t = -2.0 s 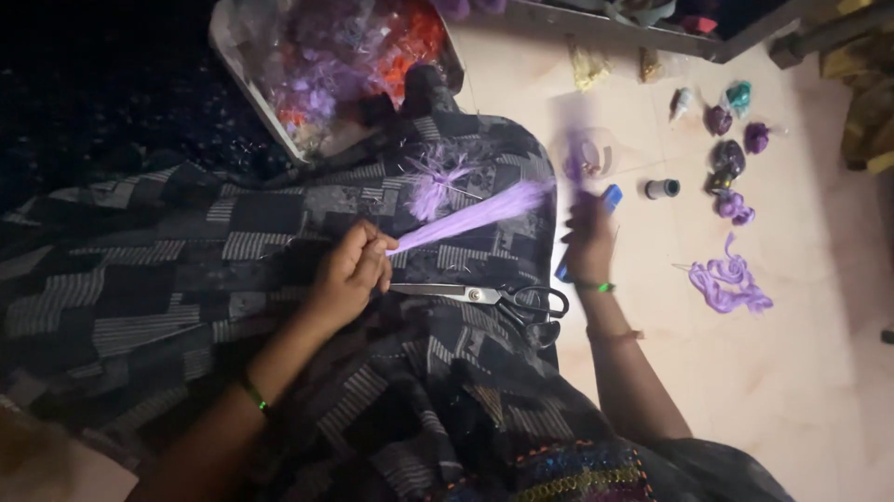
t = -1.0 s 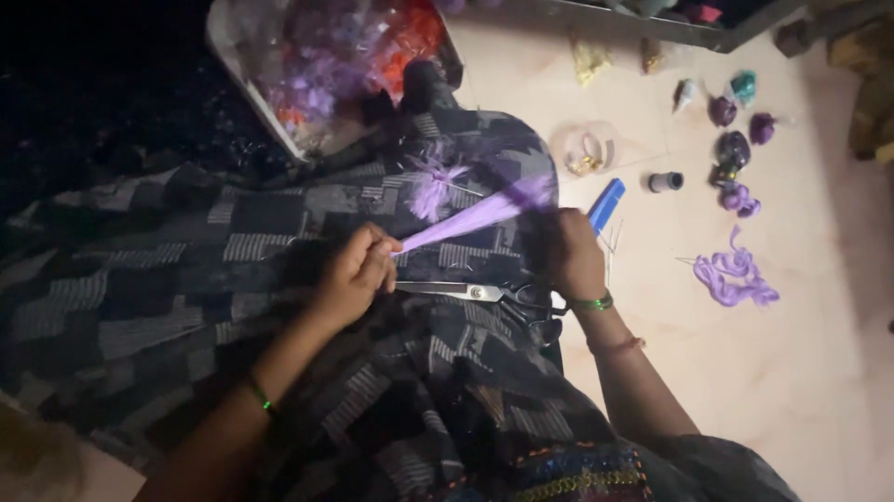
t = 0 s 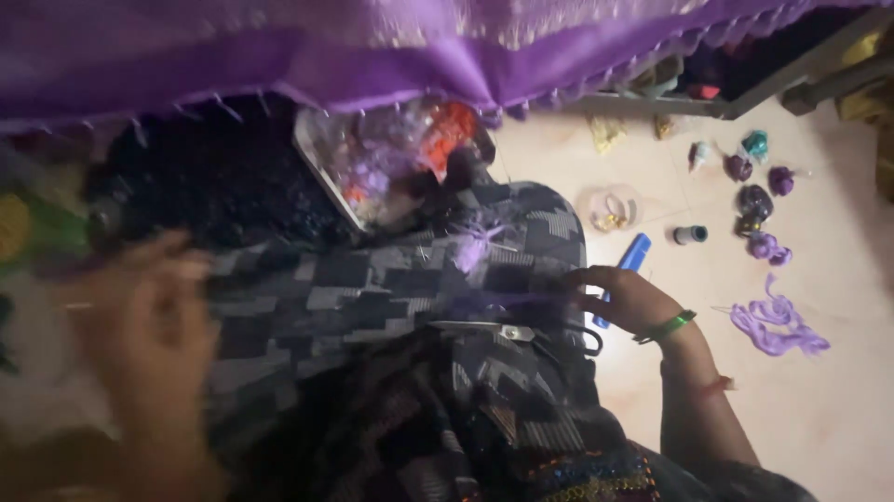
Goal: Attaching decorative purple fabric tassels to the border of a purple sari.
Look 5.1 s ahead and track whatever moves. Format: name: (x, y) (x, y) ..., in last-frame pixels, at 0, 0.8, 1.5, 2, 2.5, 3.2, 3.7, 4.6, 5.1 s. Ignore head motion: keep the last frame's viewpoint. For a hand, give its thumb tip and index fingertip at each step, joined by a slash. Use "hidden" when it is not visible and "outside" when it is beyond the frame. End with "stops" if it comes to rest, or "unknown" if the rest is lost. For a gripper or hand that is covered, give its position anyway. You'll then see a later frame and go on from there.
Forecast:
purple comb: (520, 300) (519, 337) stops
lavender thread bundle with needle: (87, 265) (486, 264) (475, 251) (445, 309) (453, 349) (467, 365) (441, 338) (424, 316) (412, 296)
left hand: (188, 263)/(184, 258) (392, 293)/(404, 258) (512, 314)/(517, 279) (483, 328)/(497, 318) (503, 370)/(511, 343) (503, 376)/(488, 356) (485, 340)/(492, 326) (471, 322)/(478, 318) (474, 333)/(475, 320)
right hand: (577, 304)/(566, 282) (712, 186)/(701, 176) (517, 307)/(505, 289) (518, 380)/(659, 417) (507, 398)/(663, 375) (480, 361)/(629, 362) (523, 405)/outside (507, 400)/(576, 336) (486, 346)/(473, 318)

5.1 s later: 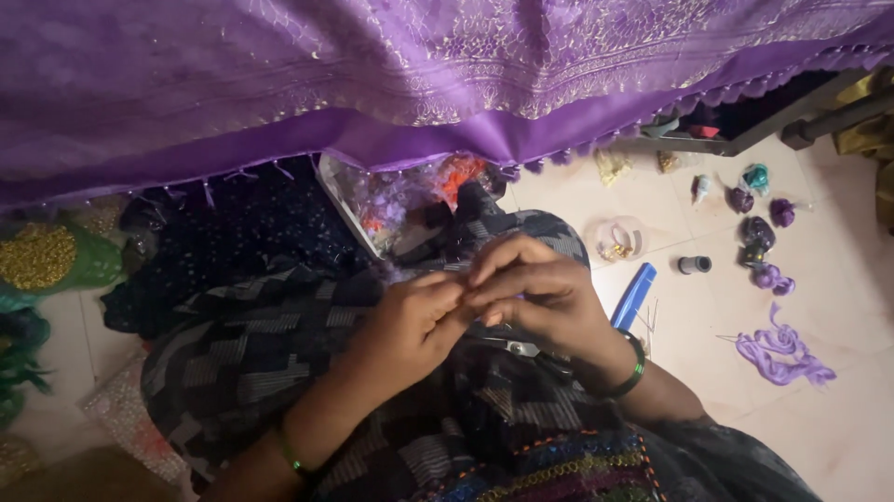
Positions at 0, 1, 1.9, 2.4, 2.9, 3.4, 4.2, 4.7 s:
lavender thread bundle with needle: (419, 276) (598, 211) (511, 218) (507, 216) (506, 217) (504, 219) (517, 217) (533, 228)
purple sari: (412, 72) (393, 80) (401, 92) (419, 106) (417, 109) (415, 109) (428, 82) (427, 95)
left hand: (476, 310)/(477, 299) (493, 186)/(494, 175) (479, 196)/(479, 192) (496, 228)/(494, 224) (495, 229)/(490, 228) (494, 229)/(494, 228) (505, 229)/(498, 223) (533, 212)/(552, 214)
right hand: (488, 321)/(475, 295) (621, 190)/(614, 172) (536, 209)/(537, 191) (534, 213)/(520, 200) (531, 214)/(519, 204) (529, 212)/(518, 203) (545, 224)/(545, 224) (575, 210)/(584, 202)

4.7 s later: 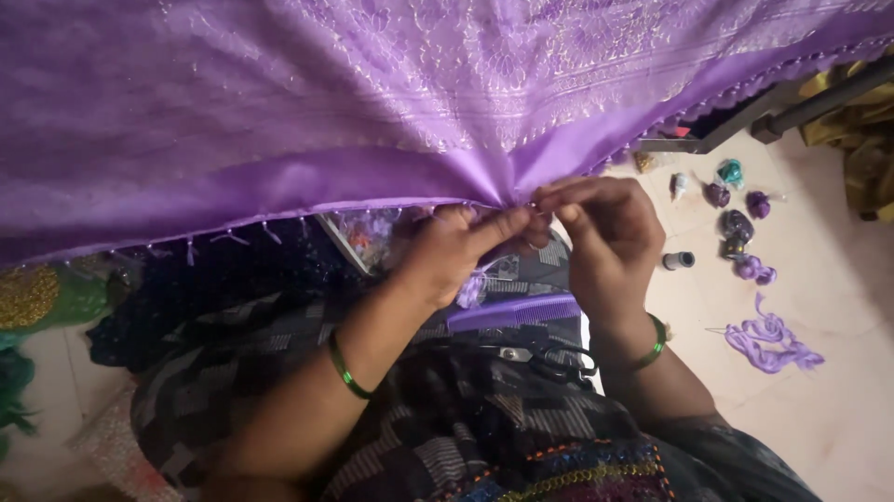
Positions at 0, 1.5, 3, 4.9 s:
lavender thread bundle with needle: (520, 230) (651, 193) (487, 273) (757, 402)
purple sari: (405, 105) (400, 101) (369, 124) (355, 91)
left hand: (519, 215)/(537, 216) (485, 218)/(489, 210) (468, 201)/(482, 208) unknown

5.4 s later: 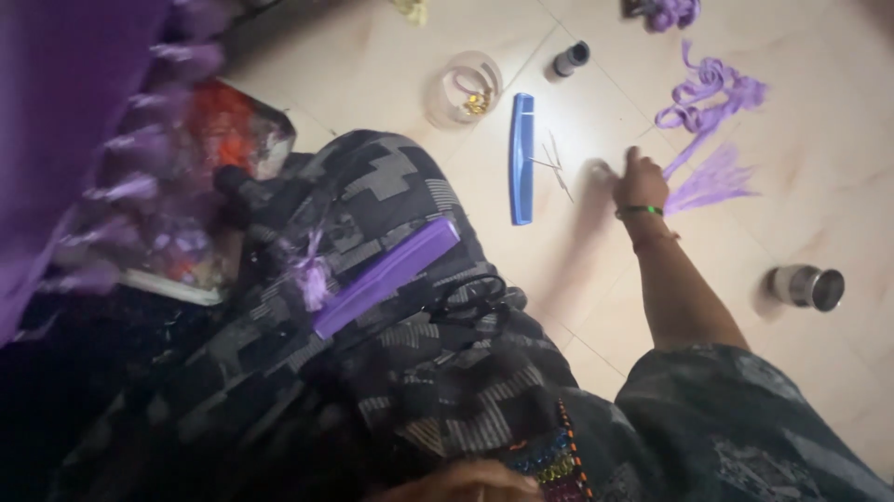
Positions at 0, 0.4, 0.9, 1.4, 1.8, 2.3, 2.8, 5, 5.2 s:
lavender thread bundle with needle: (691, 144) (650, 119) (446, 202) (390, 250) (361, 300) outside (269, 342) (301, 200) (314, 212)
right hand: (612, 171)/(630, 156) (772, 61)/(794, 35) (584, 155)/(637, 142) (527, 201)/(567, 214) (417, 272)/(433, 258) outside (422, 220)/(417, 207) outside (455, 47)/(404, 47)

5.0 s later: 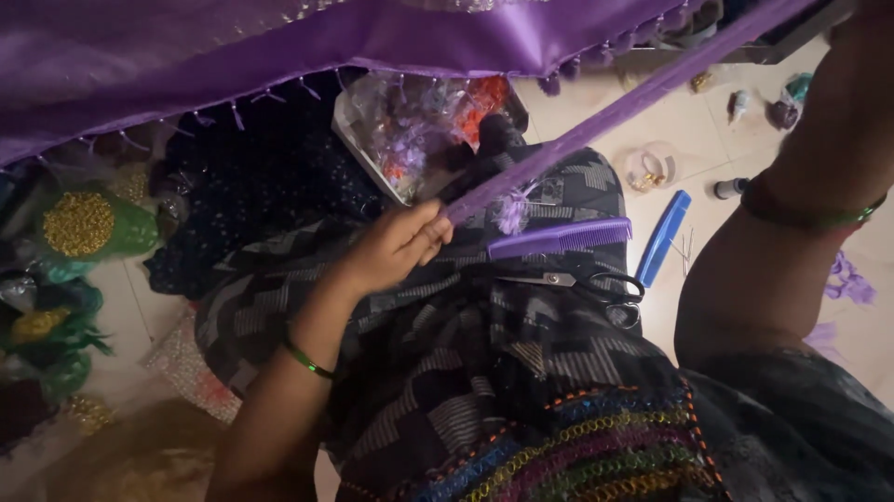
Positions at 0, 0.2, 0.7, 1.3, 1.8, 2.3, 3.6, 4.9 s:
purple comb: (559, 238) (559, 238) (559, 238) (596, 263) (645, 168) (611, 182) (600, 200) (652, 164)
lavender thread bundle with needle: (622, 112) (638, 117) (508, 187) (714, 133) (554, 227) (555, 221) (533, 222) (534, 232)
left hand: (444, 222)/(441, 239) (442, 220)/(439, 210) (463, 201)/(468, 193) (707, 120)/(721, 118) (485, 277)/(489, 287) (480, 261)/(485, 269) (453, 286)/(458, 288) (450, 296)/(454, 298)
right hand: (871, 37)/(853, 44) (855, 31)/(816, 24) (506, 197)/(506, 167) (636, 264)/(633, 253) (642, 217)/(645, 205) (636, 201)/(635, 193) (640, 220)/(636, 205) (652, 220)/(654, 212)

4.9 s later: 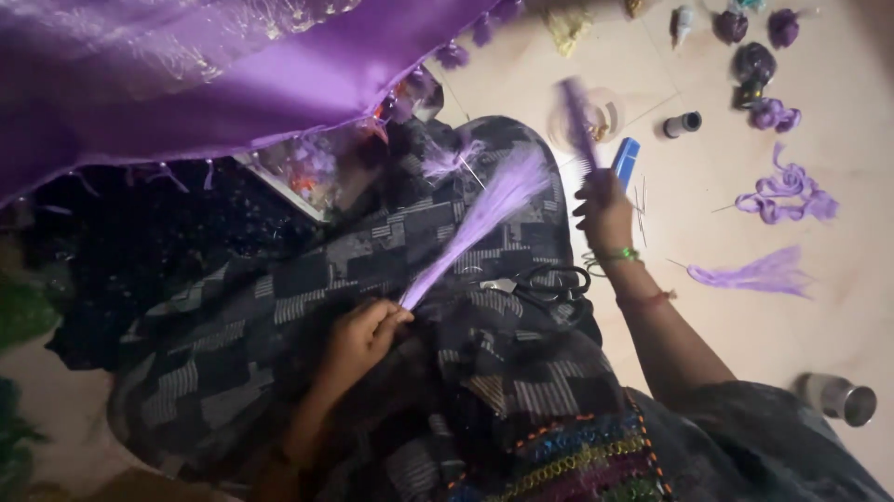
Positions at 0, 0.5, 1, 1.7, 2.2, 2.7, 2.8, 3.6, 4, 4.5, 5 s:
purple comb: (580, 128) (418, 182) (602, 142) (755, 130) (596, 104) (602, 100) (627, 95) (525, 145) (590, 106) (500, 182) (544, 117)
lavender thread bundle with needle: (472, 227) (353, 304) (325, 316) (557, 174) (469, 227) (488, 215) (481, 213) (471, 223) (475, 218) (465, 224) (468, 231)
small lavender thread clump: (447, 160) (437, 158) (589, 157) (600, 175) (600, 175) (600, 175) (600, 175) (600, 175) (600, 175) (600, 175) hidden
left hand: (398, 315)/(403, 315) (248, 397)/(254, 384) (228, 330)/(240, 323) (464, 227)/(474, 227) (384, 292)/(392, 292) (414, 301)/(423, 300) (407, 299)/(416, 298) (392, 310)/(402, 309) (391, 312)/(397, 313) (385, 313)/(392, 313) (384, 316)/(393, 314)
right hand: (593, 184)/(594, 175) (473, 187)/(469, 163) (613, 198)/(629, 184) (724, 171)/(730, 173) (600, 168)/(606, 160) (593, 164)/(596, 158) (603, 165)/(603, 156) (568, 180)/(567, 171) (588, 181)/(586, 165) (567, 206)/(560, 191) (576, 187)/(575, 177)

